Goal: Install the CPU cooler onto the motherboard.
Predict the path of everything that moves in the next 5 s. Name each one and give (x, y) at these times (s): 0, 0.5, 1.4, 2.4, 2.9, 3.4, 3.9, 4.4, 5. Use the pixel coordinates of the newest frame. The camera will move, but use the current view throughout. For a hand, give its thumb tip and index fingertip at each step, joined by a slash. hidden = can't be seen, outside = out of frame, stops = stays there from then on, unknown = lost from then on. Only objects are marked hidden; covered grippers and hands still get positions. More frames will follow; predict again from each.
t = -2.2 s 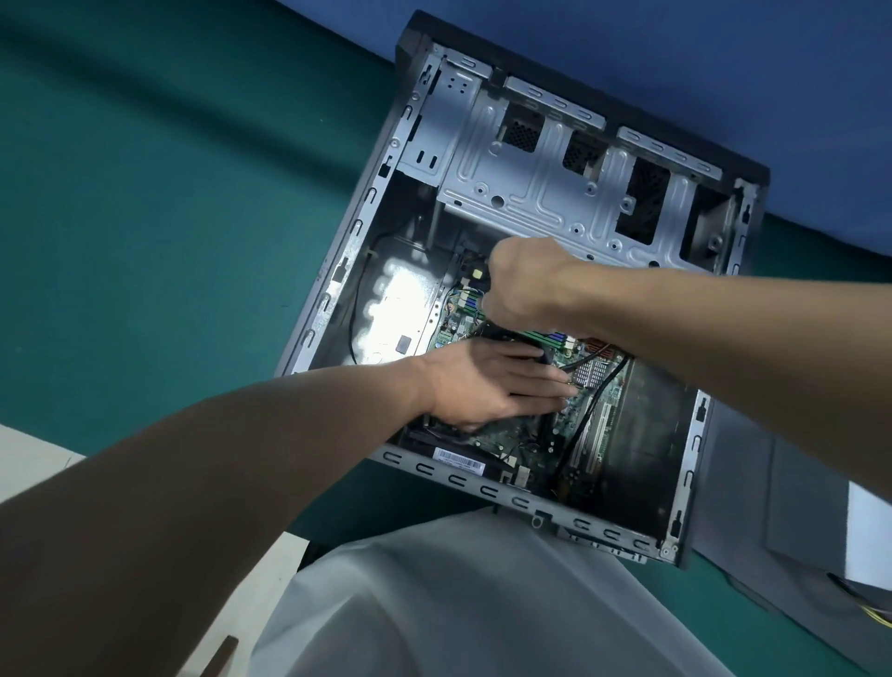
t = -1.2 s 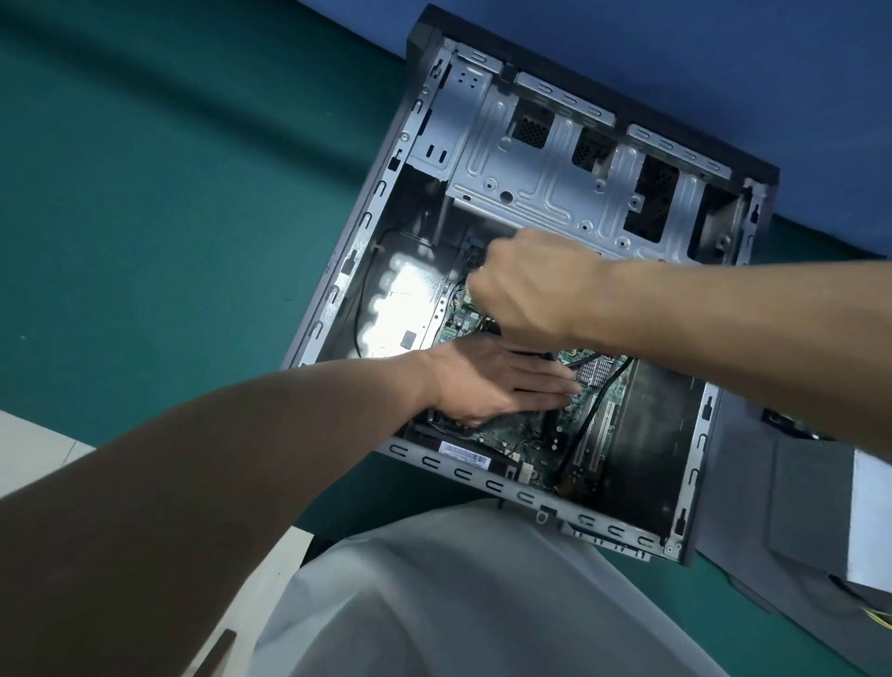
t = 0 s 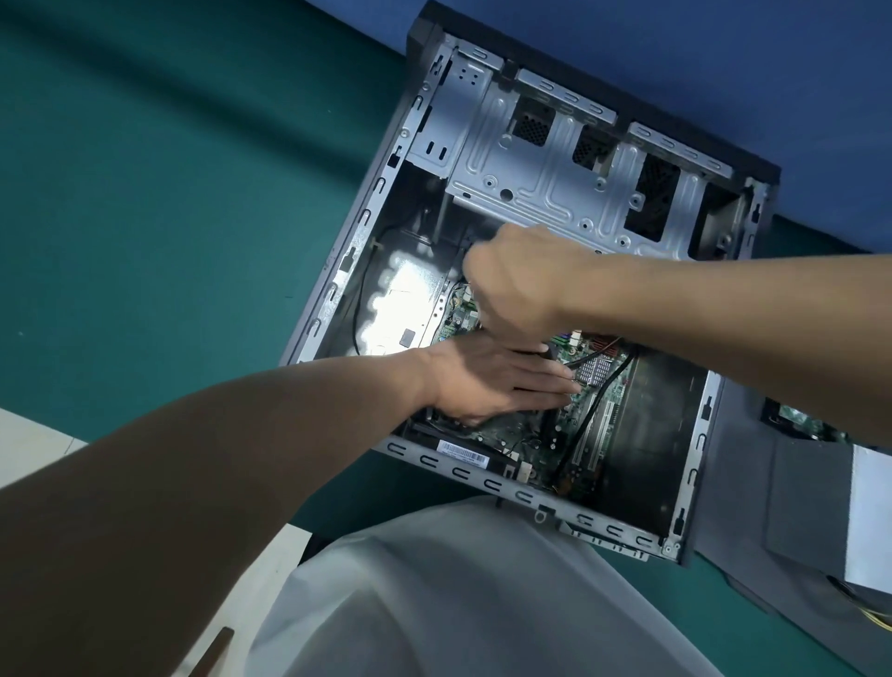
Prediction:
left hand: (499, 393)/(559, 395) (503, 389)/(562, 386) (492, 376)/(556, 378) (510, 400)/(567, 393) (508, 400)/(568, 392) (508, 393)/(562, 390) (500, 386)/(565, 386) (514, 397)/(569, 390) (512, 395)/(582, 387)
right hand: (481, 287)/(510, 298) (491, 295)/(522, 312) (488, 312)/(505, 314) (510, 300)/(523, 305) (514, 279)/(532, 297) (487, 305)/(530, 313) (486, 296)/(508, 297) (506, 296)/(521, 295) (527, 286)/(536, 285)

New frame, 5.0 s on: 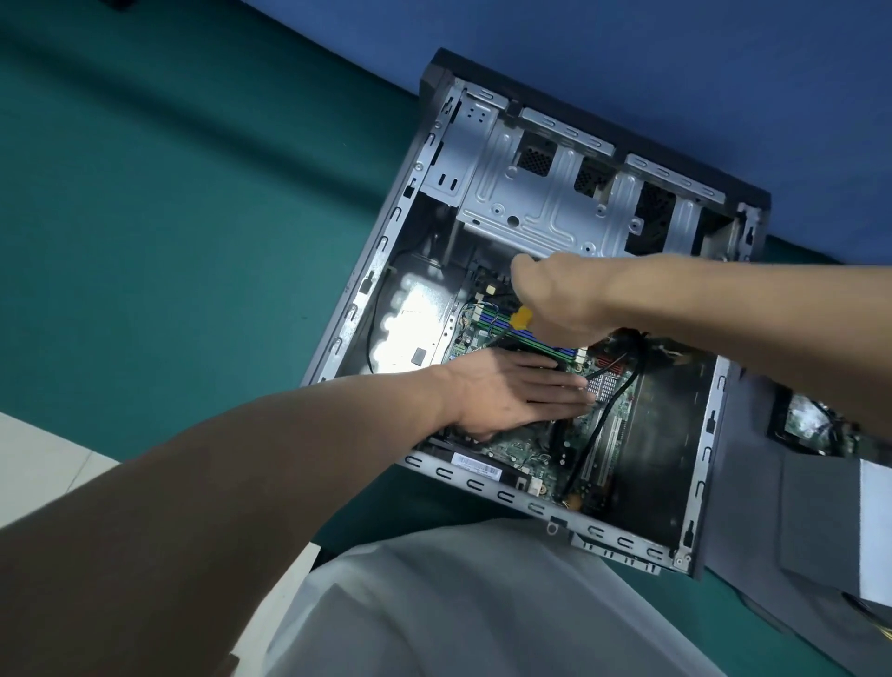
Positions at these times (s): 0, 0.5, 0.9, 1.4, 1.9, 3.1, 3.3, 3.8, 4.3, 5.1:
left hand: (517, 410)/(586, 401) (518, 406)/(575, 399) (568, 448)/(543, 407) (597, 450)/(550, 392) (585, 448)/(545, 391) (568, 457)/(538, 392) (566, 458)/(529, 401) (566, 458)/(546, 389) (562, 461)/(544, 392) (557, 455)/(547, 388)
right hand: (532, 305)/(539, 304) (507, 315)/(545, 332) (501, 297)/(517, 306) (499, 302)/(510, 312) (501, 302)/(515, 314) (506, 299)/(521, 304) (518, 325)/(535, 321) (514, 329)/(544, 323) (509, 312)/(526, 321) (510, 318)/(535, 324)

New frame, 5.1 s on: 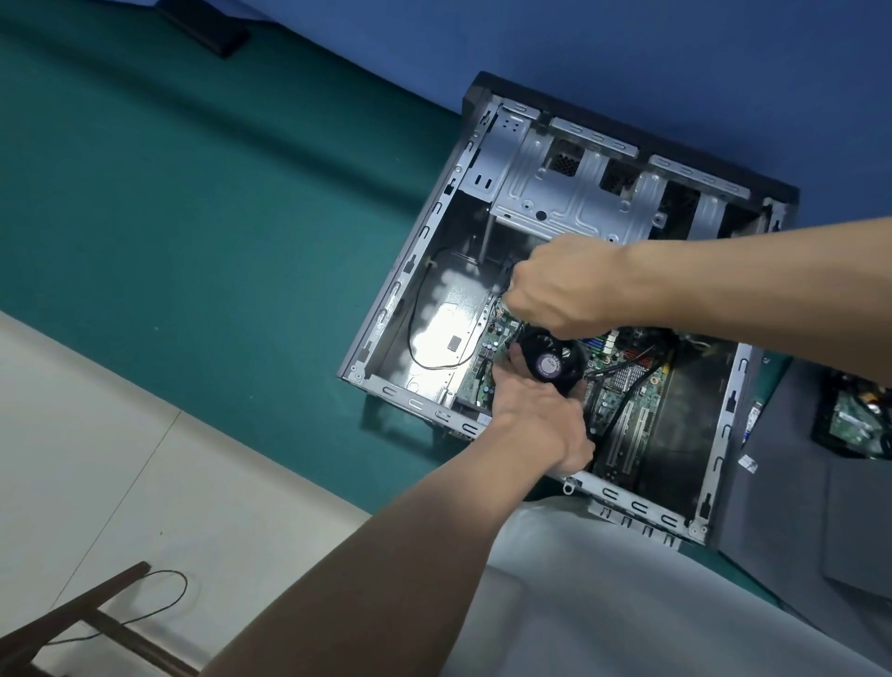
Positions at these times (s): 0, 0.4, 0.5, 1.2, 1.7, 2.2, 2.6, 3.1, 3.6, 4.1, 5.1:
right hand: (537, 297)/(558, 299) (541, 310)/(558, 303) (531, 306)/(545, 300) (531, 301)/(547, 300) (533, 296)/(544, 299) (537, 291)/(541, 287) (517, 311)/(515, 309) (538, 283)/(549, 288) (525, 278)/(551, 287) (531, 290)/(550, 300) (526, 295)/(553, 299)

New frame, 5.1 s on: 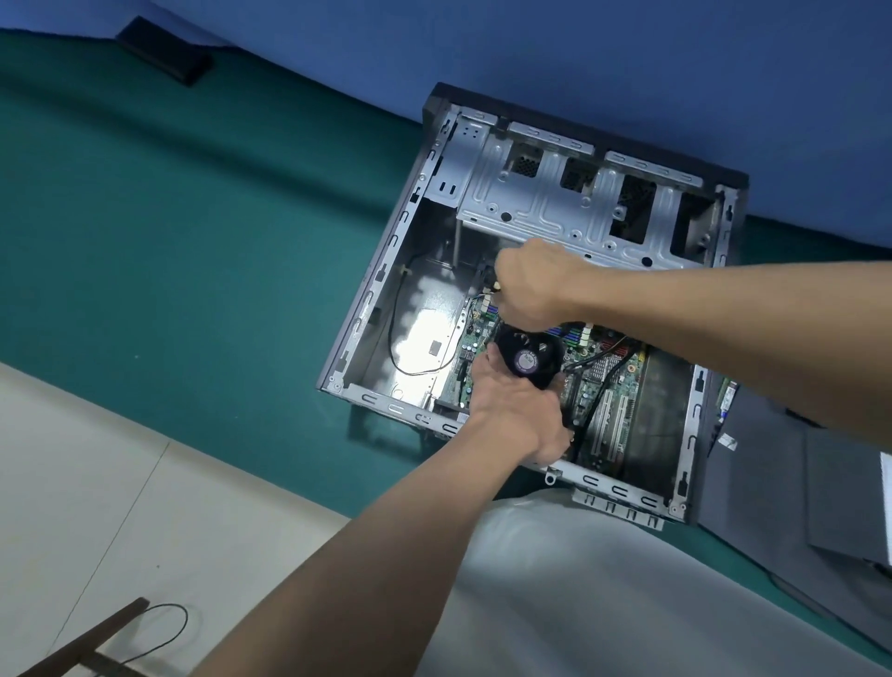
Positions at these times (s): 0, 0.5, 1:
yellow-handled screwdriver: hidden (587, 307) (600, 346)
left hand: (563, 422)/(556, 368) (555, 394)/(541, 368) (562, 282)/(541, 303)
right hand: (498, 293)/(524, 295) (580, 293)/(607, 327) (575, 340)/(589, 346)

